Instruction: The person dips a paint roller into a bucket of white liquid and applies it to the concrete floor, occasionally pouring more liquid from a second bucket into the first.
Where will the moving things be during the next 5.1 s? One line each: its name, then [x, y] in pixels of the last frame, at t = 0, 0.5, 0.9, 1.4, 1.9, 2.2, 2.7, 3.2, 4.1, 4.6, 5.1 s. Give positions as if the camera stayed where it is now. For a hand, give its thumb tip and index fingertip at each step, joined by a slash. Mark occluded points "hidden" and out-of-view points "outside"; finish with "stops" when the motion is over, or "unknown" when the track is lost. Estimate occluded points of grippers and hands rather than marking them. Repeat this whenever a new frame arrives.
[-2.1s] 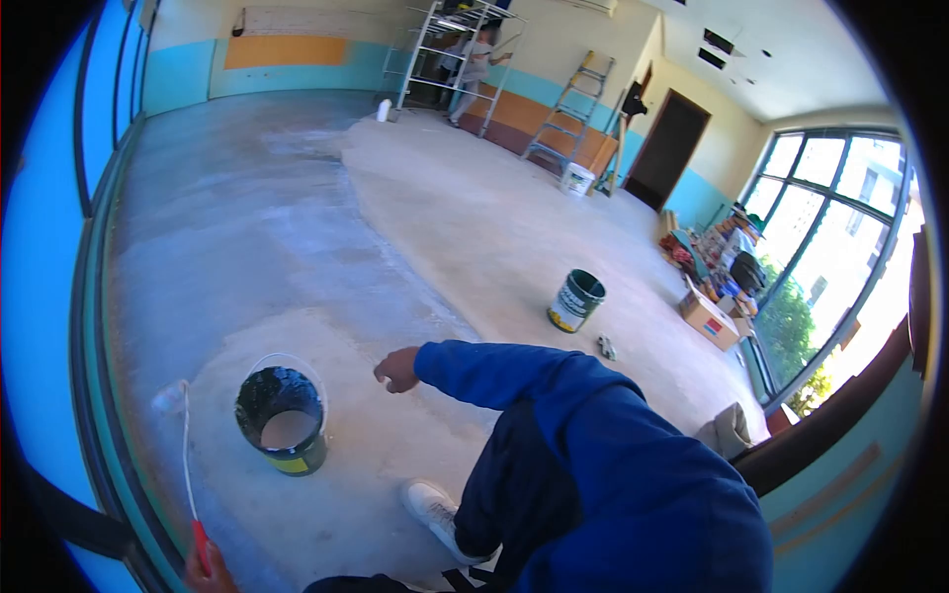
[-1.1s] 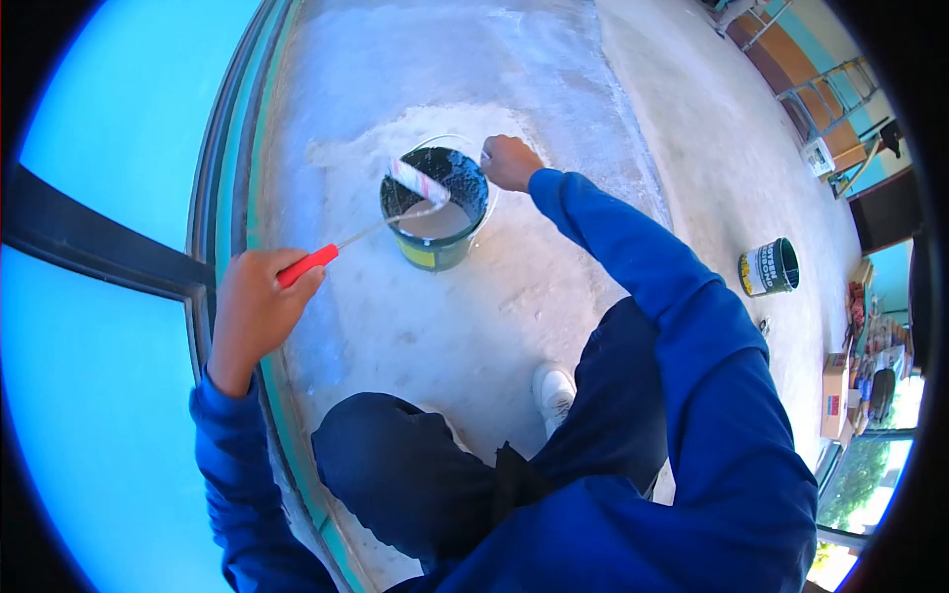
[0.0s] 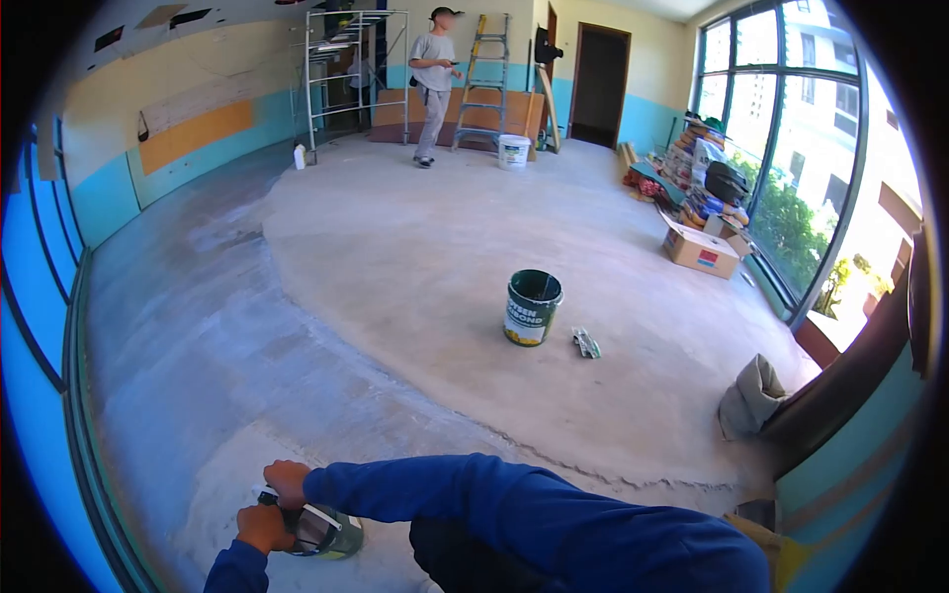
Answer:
paint roller with red handle: [297, 526] [299, 526] [336, 472] [478, 412] [518, 399] [515, 400] [511, 400] [501, 401] [341, 436] outside outside
dark green bucket with yellow label: [322, 531] [326, 525] [363, 471] [494, 412] [525, 399] stops
left hand: [290, 540]/[274, 530] [297, 534]/[275, 516] [323, 480]/[307, 472] [459, 418]/[448, 411] [493, 404]/[483, 396] [490, 404]/[479, 399] [480, 410]/[467, 405] [464, 414]/[453, 407] [288, 498]/[279, 486] outside outside
right hand: [284, 498]/[278, 482] [289, 491]/[283, 472] [324, 444]/[330, 430] [482, 378]/[494, 375] [532, 368]/[542, 367] [535, 369]/[543, 368] [565, 365]/[578, 359] [515, 320]/[521, 302] [247, 514]/[222, 490] [241, 518]/[207, 505] [237, 553]/[201, 531]

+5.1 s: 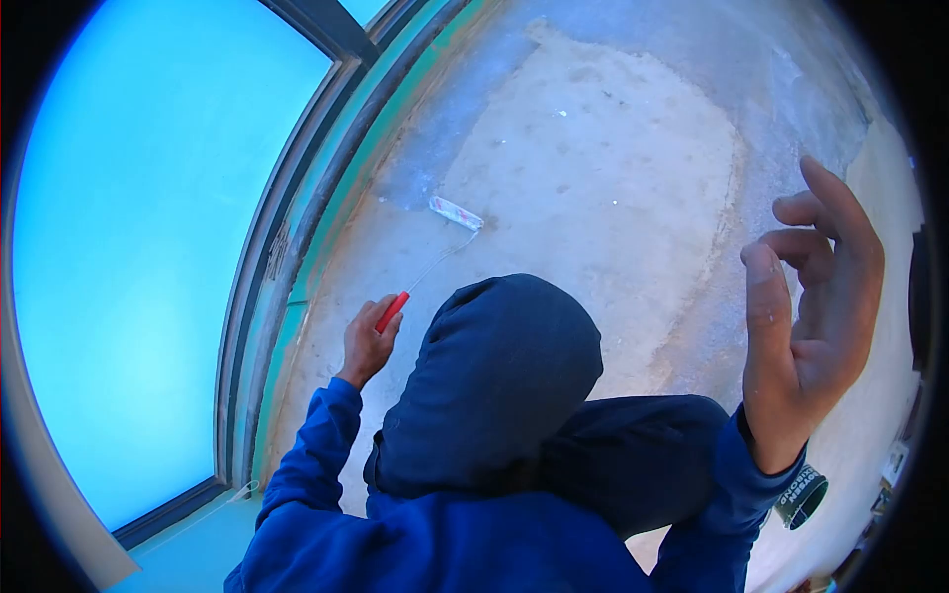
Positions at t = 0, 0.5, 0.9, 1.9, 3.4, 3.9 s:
paint roller with red handle: [432, 267] [514, 136] [573, 46] [430, 263] [477, 109] [469, 132]
left hand: [399, 316]/[395, 298] [492, 173]/[490, 159] [561, 63]/[555, 64] [392, 320]/[390, 302] [452, 140]/[454, 138] [444, 165]/[445, 160]
right hand: [764, 259]/[802, 176] [763, 221]/[797, 160] [745, 204]/[769, 130] [719, 201]/[747, 135] [713, 193]/[740, 130] [727, 203]/[748, 132]

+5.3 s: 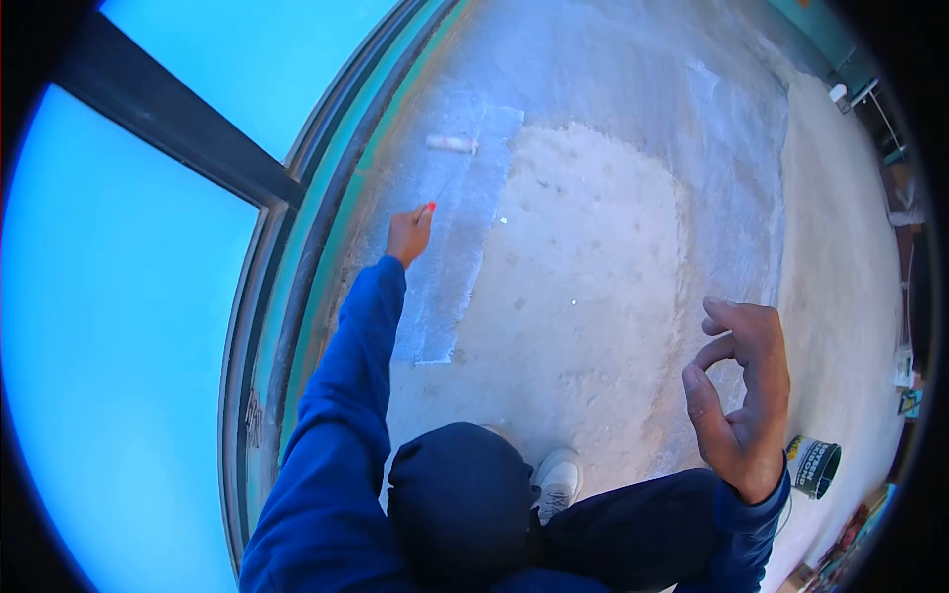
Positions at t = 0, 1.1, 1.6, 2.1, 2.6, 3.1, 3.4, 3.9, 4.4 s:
paint roller with red handle: [451, 176] [470, 167] [450, 260] [499, 111] [428, 272] [364, 403] [379, 279] [343, 375] [401, 376]
left hand: [431, 209]/[428, 207] [454, 192]/[452, 190] [420, 303]/[420, 295] [491, 126]/[487, 132] [405, 319]/[401, 311] [349, 459]/[343, 445] [361, 320]/[359, 311] [322, 425]/[322, 416] [377, 424]/[375, 411]
right hand: [703, 373]/[717, 310] [715, 390]/[736, 327] [715, 399]/[738, 341] [697, 346]/[704, 278] [698, 394]/[709, 337] [675, 425]/[685, 371] [673, 428]/[689, 375] [664, 416]/[674, 365] [667, 427]/[681, 374]

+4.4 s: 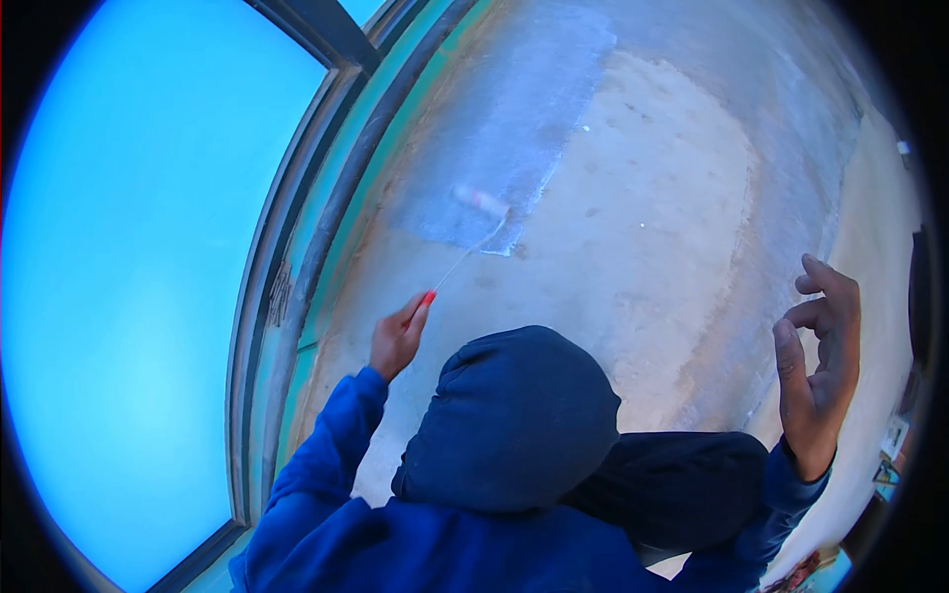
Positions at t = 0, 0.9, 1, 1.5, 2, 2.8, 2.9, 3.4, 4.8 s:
paint roller with red handle: [461, 259] [520, 218] [537, 183] [546, 185] [500, 287] [548, 209] [506, 275] [545, 200] [590, 82]
left hand: [425, 309]/[424, 295] [488, 263]/[486, 251] [509, 226]/[508, 217] [519, 225]/[517, 216] [464, 347]/[455, 331] [520, 252]/[519, 241] [472, 331]/[471, 316] [517, 242]/[513, 234] [552, 123]/[568, 141]
right hand: [784, 328]/[807, 269] [791, 323]/[814, 270] [796, 322]/[819, 267] [811, 337]/[837, 285] [805, 332]/[829, 279] [819, 354]/[847, 302] [813, 345]/[840, 293] [814, 338]/[840, 288] [825, 355]/[862, 295]

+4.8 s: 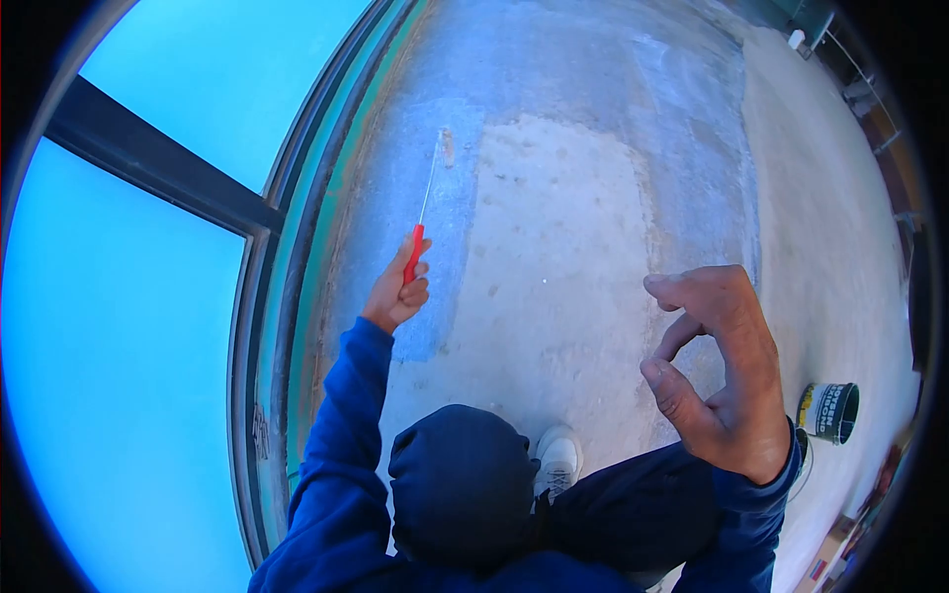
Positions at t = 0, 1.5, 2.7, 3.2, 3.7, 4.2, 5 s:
paint roller with red handle: [429, 188] [430, 171] [437, 180] [445, 140] [388, 343] [420, 269] [501, 228]
left hand: [408, 240]/[429, 247] [431, 199]/[435, 214] [436, 206]/[441, 224] [441, 159]/[441, 181] [381, 393]/[388, 397] [410, 306]/[416, 324] [496, 289]/[493, 316]
right hand: [659, 364]/[660, 290] [654, 349]/[656, 273] [650, 335]/[645, 259] [647, 330]/[643, 256] [642, 365]/[640, 298] [656, 364]/[656, 304] [606, 339]/[599, 280]

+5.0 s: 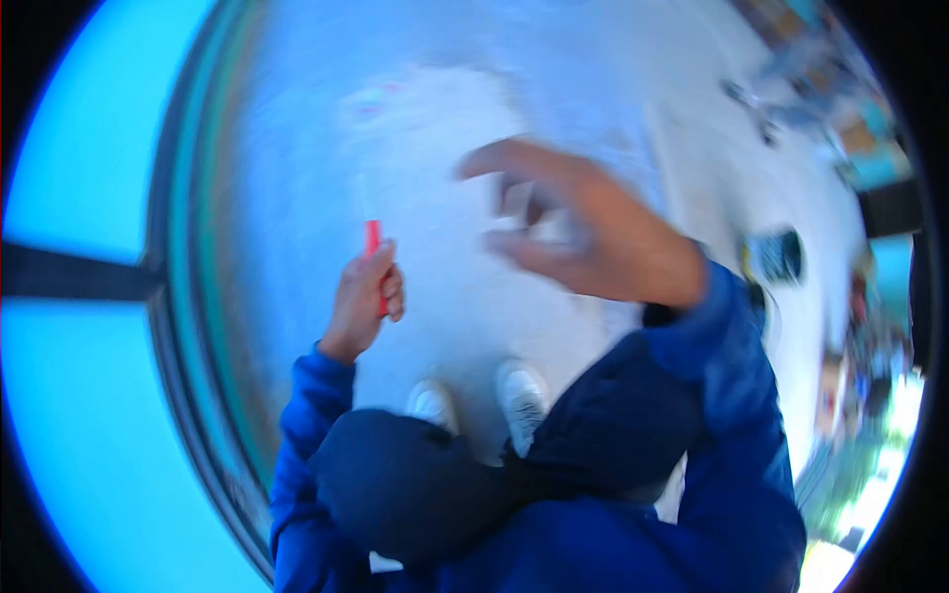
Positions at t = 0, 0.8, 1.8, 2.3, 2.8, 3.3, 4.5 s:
paint roller with red handle: [368, 181] [810, 325] [768, 337] [767, 352] [757, 350] [757, 338] [768, 362]
left hand: [383, 244]/[392, 273] [826, 317]/[815, 335] [369, 146]/[357, 153] [175, 330]/[181, 342] [183, 232]/[185, 235] [180, 258]/[180, 260] [182, 276]/[181, 276]
right hand: [506, 241]/[473, 181] [810, 333]/[826, 322] [765, 342]/[767, 336] [768, 357]/[767, 351] [758, 354]/[759, 347] [756, 339]/[757, 335] [794, 417]/[791, 408]

